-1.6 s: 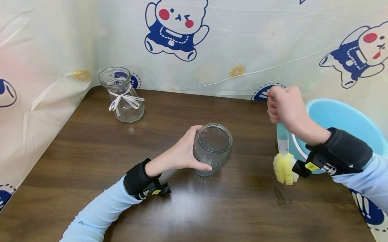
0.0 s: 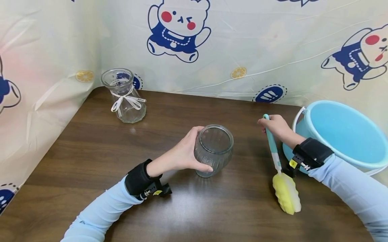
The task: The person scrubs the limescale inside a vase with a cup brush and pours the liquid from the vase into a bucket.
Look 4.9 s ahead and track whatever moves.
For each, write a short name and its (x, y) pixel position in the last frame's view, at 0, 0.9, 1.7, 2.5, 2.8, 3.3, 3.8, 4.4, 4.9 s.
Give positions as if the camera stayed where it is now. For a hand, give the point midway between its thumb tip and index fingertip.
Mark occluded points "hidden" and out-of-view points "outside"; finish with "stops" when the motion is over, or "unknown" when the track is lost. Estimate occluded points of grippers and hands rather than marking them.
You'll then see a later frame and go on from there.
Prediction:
yellow sponge cup brush with teal handle: (278, 166) (269, 164) (274, 165) stops
tall ribbed glass vase: (213, 151) (213, 151) (212, 150) (212, 151) (212, 152) (231, 137) (272, 112) (313, 96) (334, 95)
left hand: (203, 149) (203, 149) (202, 149) (203, 149) (205, 148) (223, 133) (262, 98) (313, 73) (319, 78)
right hand: (255, 124) (248, 134) (239, 126) (209, 159) (208, 158) (226, 144) (254, 127) (298, 107) (323, 97)

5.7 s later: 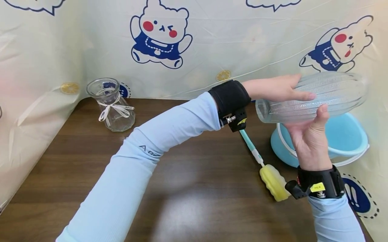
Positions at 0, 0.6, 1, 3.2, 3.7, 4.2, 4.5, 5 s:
tall ribbed glass vase: (312, 97) (307, 103) (308, 107) (325, 80) (311, 72) (279, 75) (249, 77) (211, 82)
left hand: (311, 89) (304, 94) (311, 93) (310, 82) (284, 81) (251, 92) (228, 94) (196, 98)
right hand: (313, 95) (314, 101) (313, 106) unknown

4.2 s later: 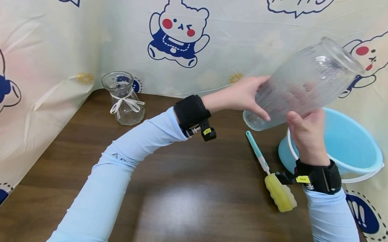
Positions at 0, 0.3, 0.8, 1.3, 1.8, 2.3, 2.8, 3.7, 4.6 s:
tall ribbed glass vase: (303, 84) (272, 83) (238, 87) (204, 89) (179, 85) (170, 87) (165, 91) (156, 91) (156, 91)
left hand: (268, 98) (245, 98) (211, 99) (185, 98) (167, 94) (160, 96) (156, 101) (151, 102) (108, 77)
right hand: (288, 98) (259, 96) (223, 95) (196, 93) (178, 88) (172, 88) (169, 94) (169, 91) (133, 83)

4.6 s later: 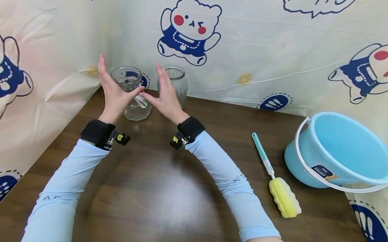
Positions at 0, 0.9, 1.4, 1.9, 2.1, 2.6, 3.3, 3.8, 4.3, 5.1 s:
glass vase with white ribbon: (133, 95) (133, 95) (130, 94) (128, 96) (129, 97) (132, 89) (149, 85) (176, 91) (205, 108) (220, 145)
left hand: (118, 72) (111, 84) (122, 86) (124, 88) (124, 89) (127, 79) (144, 73) (171, 82) (200, 100) (217, 140)
right hand: (143, 79) (134, 89) (133, 92) (131, 96) (131, 96) (131, 85) (145, 80) (172, 89) (200, 107) (215, 143)

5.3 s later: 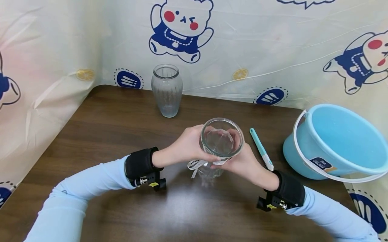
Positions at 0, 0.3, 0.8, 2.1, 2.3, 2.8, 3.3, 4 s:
yellow sponge cup brush with teal handle: (270, 165) (270, 165) (270, 165) (270, 165) (270, 165) (270, 165) (267, 166) (273, 151)
glass vase with white ribbon: (216, 152) (215, 159) stops
left hand: (213, 148) (211, 155) (212, 154) (214, 157) stops
right hand: (212, 149) (212, 156) (210, 157) (243, 121) (245, 122) (242, 132) (246, 133) (258, 108)

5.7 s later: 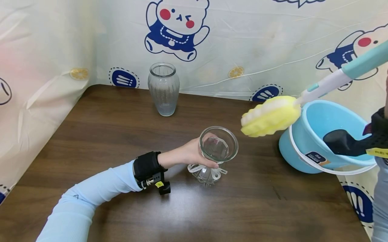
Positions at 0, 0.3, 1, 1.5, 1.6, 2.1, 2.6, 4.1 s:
yellow sponge cup brush with teal handle: hidden hidden (256, 113) (248, 121) (240, 125) (219, 140) (233, 135) (218, 144)

